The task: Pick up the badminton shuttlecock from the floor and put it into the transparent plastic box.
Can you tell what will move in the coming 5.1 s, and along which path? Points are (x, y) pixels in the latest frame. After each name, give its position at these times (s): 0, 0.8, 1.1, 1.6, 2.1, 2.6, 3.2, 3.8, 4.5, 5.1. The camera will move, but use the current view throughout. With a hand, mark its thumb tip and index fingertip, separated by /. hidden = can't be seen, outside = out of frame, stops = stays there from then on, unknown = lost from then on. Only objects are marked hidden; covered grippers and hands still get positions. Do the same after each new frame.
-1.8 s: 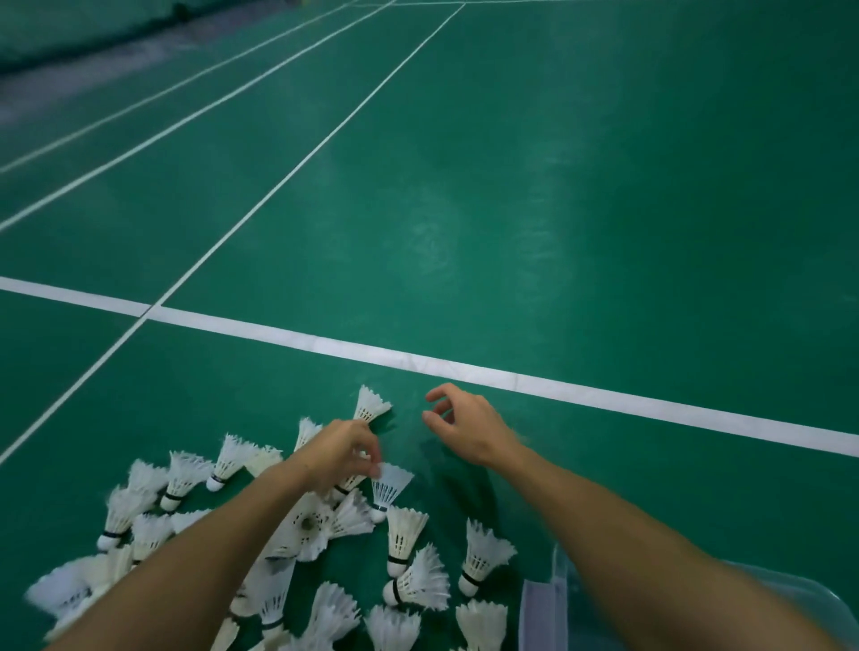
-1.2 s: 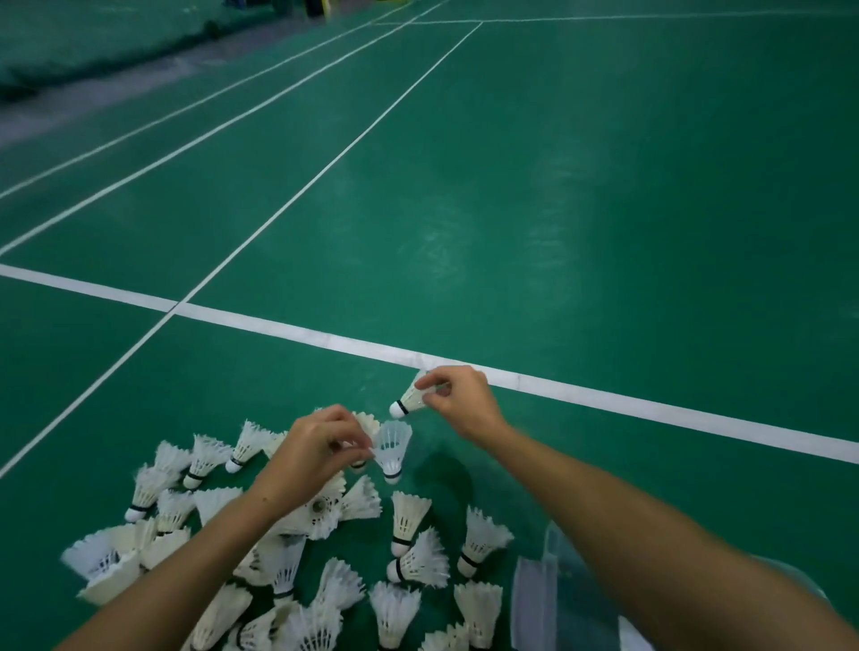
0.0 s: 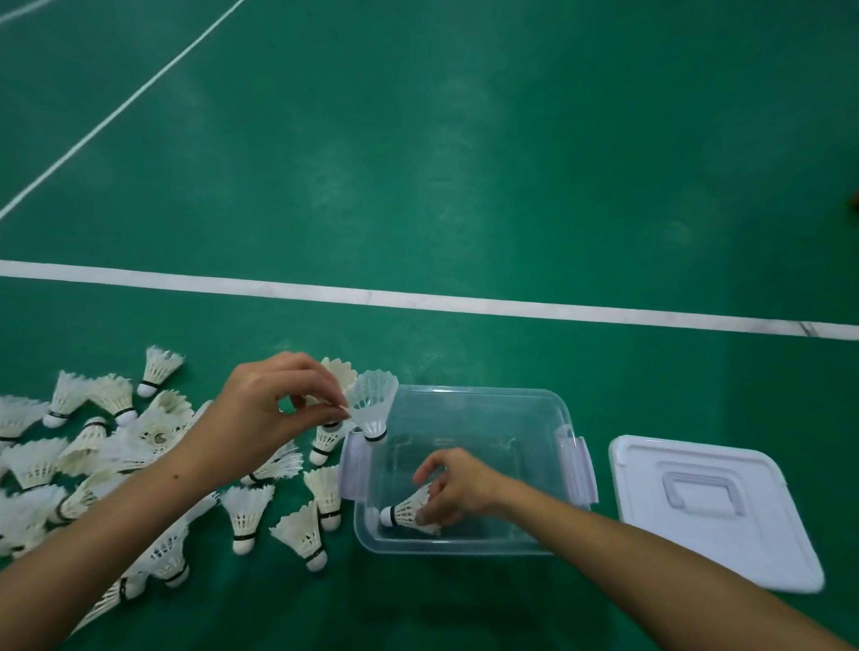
bluish-white shuttlecock: (372, 403) (461, 407) (457, 470) (430, 506) (436, 511) stops
cream feather shuttlecock: (336, 383) (399, 390) (380, 403) (415, 401) (457, 412) (482, 462) (456, 514) stops
white feather shuttlecock: (329, 439) (329, 439) (329, 439) (329, 439) (329, 439) (329, 439) (329, 439) (329, 439) (329, 439) (299, 384)
white feather shuttlecock: (325, 494) (325, 494) (325, 494) (325, 494) (325, 494) (325, 494) (325, 494) (325, 494) (325, 494) (295, 439)
white feather shuttlecock: (302, 534) (302, 534) (302, 534) (302, 534) (302, 534) (302, 534) (302, 534) (302, 534) (302, 534) (279, 494)
left hand: (348, 410)/(344, 409) (411, 398)/(435, 362) (387, 413)/(400, 382) (409, 430)/(405, 426) (466, 431)/(460, 392) (442, 484)/(457, 414) (435, 504)/(451, 444) (298, 442)/(290, 408) (333, 507)/(332, 457) (287, 457)/(274, 415)
right hand: (423, 524)/(423, 487) (467, 424)/(469, 421) (471, 475)/(475, 468) (441, 523)/(451, 511) (476, 450)/(471, 416) (504, 471)/(502, 467) (472, 535)/(477, 520) (425, 431)/(433, 416) (314, 420)/(312, 379) (309, 392)/(298, 352)

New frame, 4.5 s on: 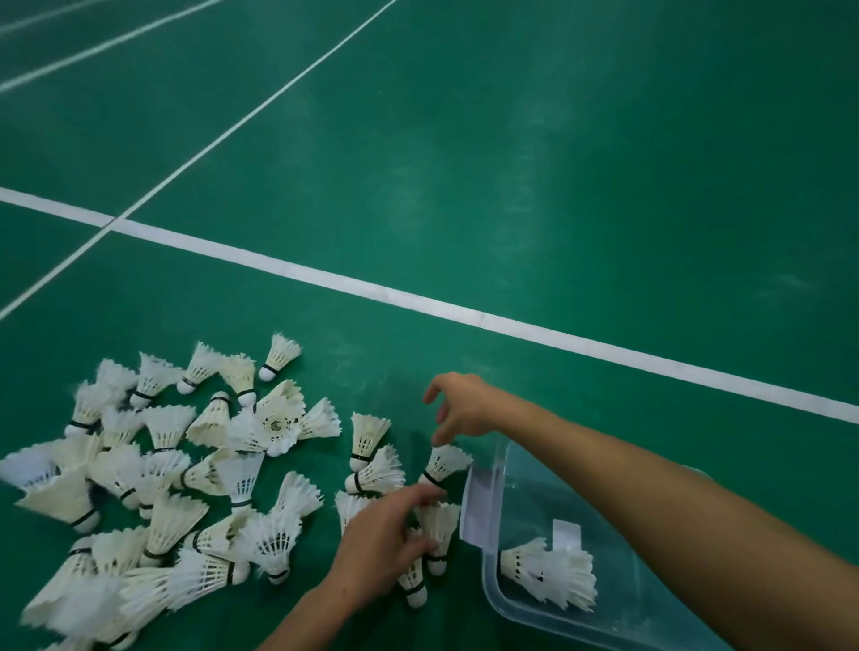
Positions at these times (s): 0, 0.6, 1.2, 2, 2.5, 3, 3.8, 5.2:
white feather shuttlecock: (443, 466) (434, 409) (679, 477) (614, 591) (602, 590) stops
white feather shuttlecock: (438, 533) (426, 468) (619, 529) (597, 549) (606, 555) (667, 546) (637, 559) (624, 593)
white feather shuttlecock: (411, 575) (403, 523) (559, 574) (540, 581) (545, 573) (566, 559) (527, 572) (707, 562)
left hand: (440, 542)/(446, 489) (416, 485)/(411, 439) (610, 528)/(602, 453) (595, 543)/(601, 487) (612, 550)/(622, 497) (625, 540)/(633, 485) (584, 577)/(603, 548) (657, 579)/(644, 534)
right hand: (431, 445)/(428, 399) (438, 418)/(430, 373) (686, 490)/(686, 429) (634, 607)/(612, 534) (637, 577)/(635, 503) (680, 551)/(679, 504) (669, 573)/(654, 514) (744, 597)/(759, 545)

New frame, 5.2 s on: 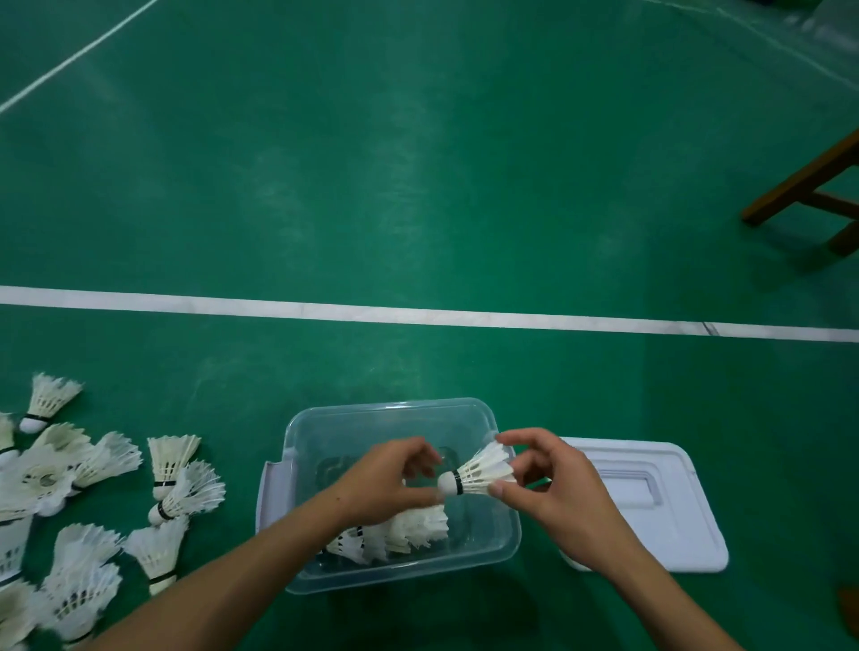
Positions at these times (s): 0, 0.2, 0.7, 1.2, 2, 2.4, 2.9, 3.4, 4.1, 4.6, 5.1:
white feather shuttlecock: (428, 523) (428, 523) (418, 508) (424, 515) (434, 525) stops
white feather shuttlecock: (479, 471) (468, 475) (455, 483) (447, 515) (456, 523) stops
white feather shuttlecock: (191, 493) (191, 493) (191, 493) (191, 493) (191, 493) (191, 493) (178, 498) (169, 475) (370, 434) (342, 485) (343, 484)
white feather shuttlecock: (157, 552) (157, 552) (157, 552) (157, 552) (157, 552) (157, 552) (157, 552) (165, 551) (155, 541) (228, 460) (330, 432)
white feather shuttlecock: (77, 600) (77, 600) (77, 600) (77, 600) (77, 600) (77, 600) hidden hidden outside (101, 643) (101, 643)
left hand: (446, 500)/(440, 465) (447, 540)/(437, 480) (421, 530)/(422, 483) (437, 536)/(446, 497) (377, 474)/(362, 418) (110, 543)/(95, 505) (147, 574)/(138, 518) (163, 563)/(172, 512) (152, 573)/(145, 560) (240, 504)/(227, 491) (345, 462)/(346, 380)
right hand: (492, 489)/(498, 444) (482, 492)/(483, 447) (460, 494)/(455, 440) (457, 509)/(450, 454) (436, 441)/(439, 400) (226, 441)/(227, 425) (162, 491)/(172, 450) (180, 466)/(170, 438) (373, 448)/(374, 409) (349, 488)/(350, 460) (368, 437)/(376, 413)

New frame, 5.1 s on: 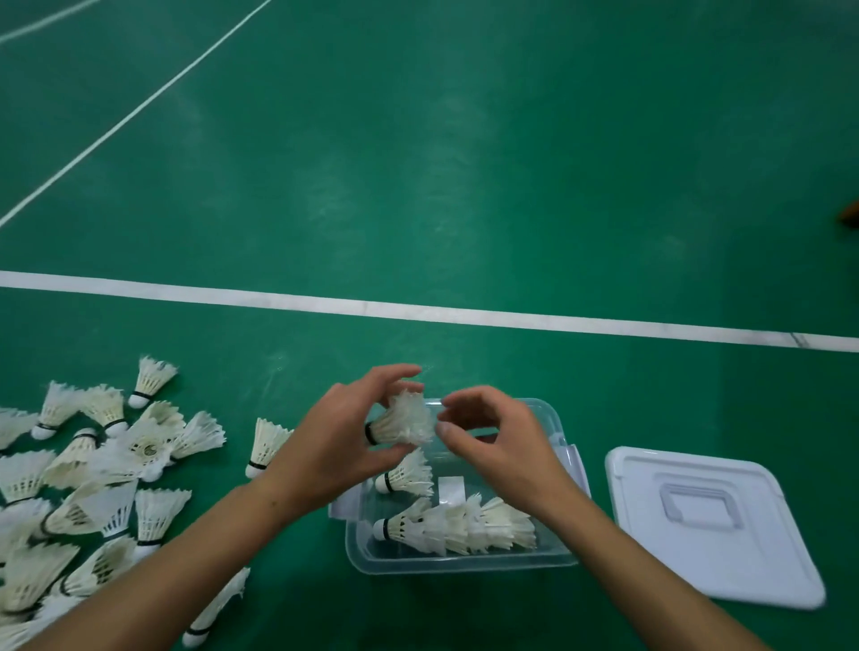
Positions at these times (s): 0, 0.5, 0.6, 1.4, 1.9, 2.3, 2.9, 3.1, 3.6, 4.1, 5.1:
white feather shuttlecock: (401, 421) (464, 457) (452, 461) (430, 472) (430, 472) (430, 472) (430, 472) (430, 472) (430, 472) (430, 472) hidden
cream feather shuttlecock: (268, 447) (268, 447) (268, 447) (268, 447) (268, 447) (268, 447) (260, 445) (254, 436) (347, 394) (494, 453) (454, 474)
white feather shuttlecock: (217, 607) (217, 607) (217, 607) (217, 607) (217, 607) (184, 615) (144, 560) (148, 556) (257, 471) (414, 511) (411, 499)
white feather shuttlecock: (158, 517) (158, 517) (158, 517) (158, 517) (158, 517) (158, 517) (203, 466) (221, 447) (272, 388) (425, 424) (430, 428)
left hand: (416, 451)/(420, 372) (446, 455)/(458, 404) (437, 466)/(449, 419) (418, 454)/(428, 408) (212, 552)/(196, 488) (240, 625)/(264, 528) (193, 513)/(171, 479) (183, 512)/(158, 520) (295, 434)/(273, 420) (428, 474)/(411, 451) (431, 464)/(419, 451)
right hand: (438, 429)/(446, 406) (477, 458)/(480, 445) (464, 462)/(469, 451) (454, 469)/(460, 444) (286, 422)/(286, 400) (240, 446)/(243, 413) (262, 430)/(251, 405) (261, 426)/(248, 400) (353, 401)/(357, 364) (502, 463)/(509, 427) (475, 460)/(478, 425)

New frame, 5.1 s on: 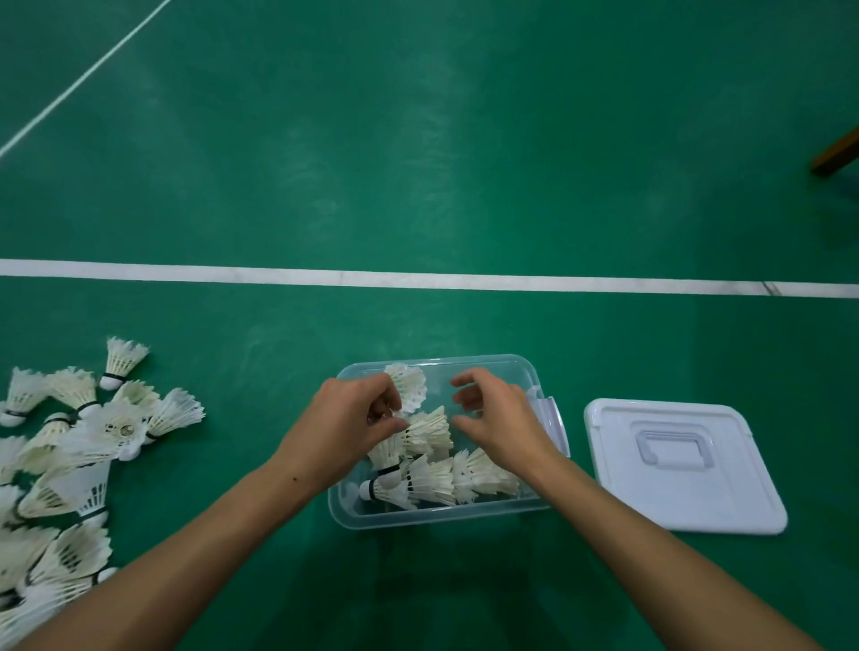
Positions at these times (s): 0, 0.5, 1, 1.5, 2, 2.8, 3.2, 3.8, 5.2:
white feather shuttlecock: (385, 452) (406, 453) (404, 470) (405, 473) (395, 470) (433, 438) (505, 397) (484, 395) (467, 420)
white feather shuttlecock: (405, 387) (429, 401) (476, 412) (471, 419) (441, 417) (449, 421) stops
left hand: (408, 422)/(396, 410) (433, 421)/(425, 404) (436, 416)/(433, 396) (445, 437)/(432, 401) (440, 427)/(431, 385) (466, 408)/(441, 371) (469, 429)/(466, 381) (455, 434)/(451, 392) (451, 387)/(431, 358)
right hand: (454, 417)/(455, 384) (434, 416)/(432, 378) (489, 422)/(488, 380) (501, 433)/(485, 387) (462, 426)/(453, 391) (441, 441)/(442, 413) (504, 420)/(510, 406) (490, 415)/(489, 407) (496, 389)/(492, 371)

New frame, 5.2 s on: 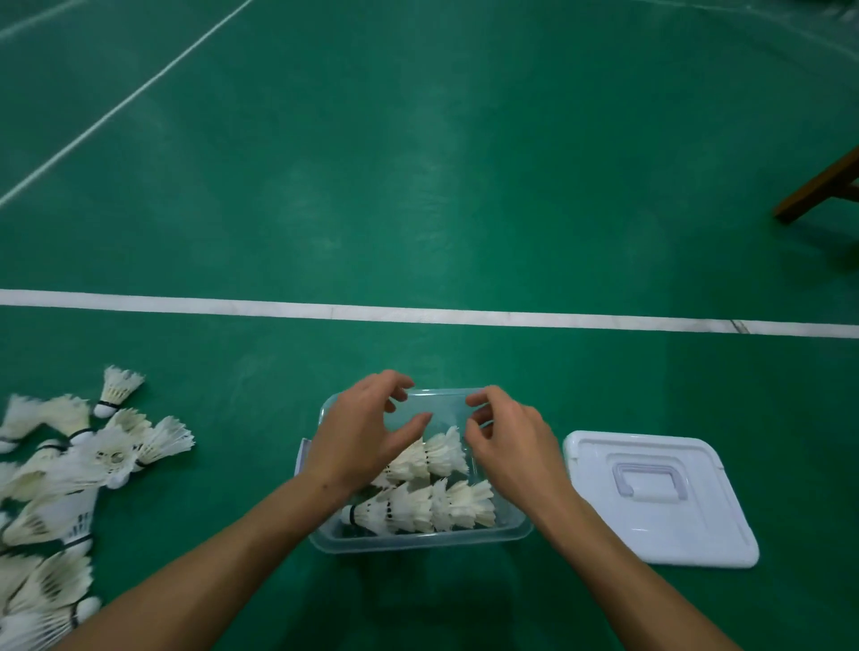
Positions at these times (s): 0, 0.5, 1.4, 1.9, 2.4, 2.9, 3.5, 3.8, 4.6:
white feather shuttlecock: (164, 440) (155, 442) (141, 444) (274, 405) (461, 408) (476, 423) (480, 420) (481, 420) (454, 438)
white feather shuttlecock: (109, 456) (105, 449) (99, 437) (206, 369) (402, 435) (452, 455) (450, 440) (441, 432) (437, 440)
left hand: (429, 414)/(412, 387) (204, 441)/(179, 420) (110, 463)/(104, 437) (216, 385)/(213, 383) (420, 429)/(426, 412) (464, 462)/(436, 432) (450, 446)/(435, 420) (443, 440)/(423, 414) (446, 446)/(430, 418)
right hand: (471, 417)/(469, 400) (237, 426)/(246, 397) (175, 435)/(153, 409) (291, 410)/(291, 374) (469, 418)/(475, 385) (481, 431)/(487, 397) (486, 433)/(490, 398) (489, 439)/(487, 402) (472, 434)/(467, 389)

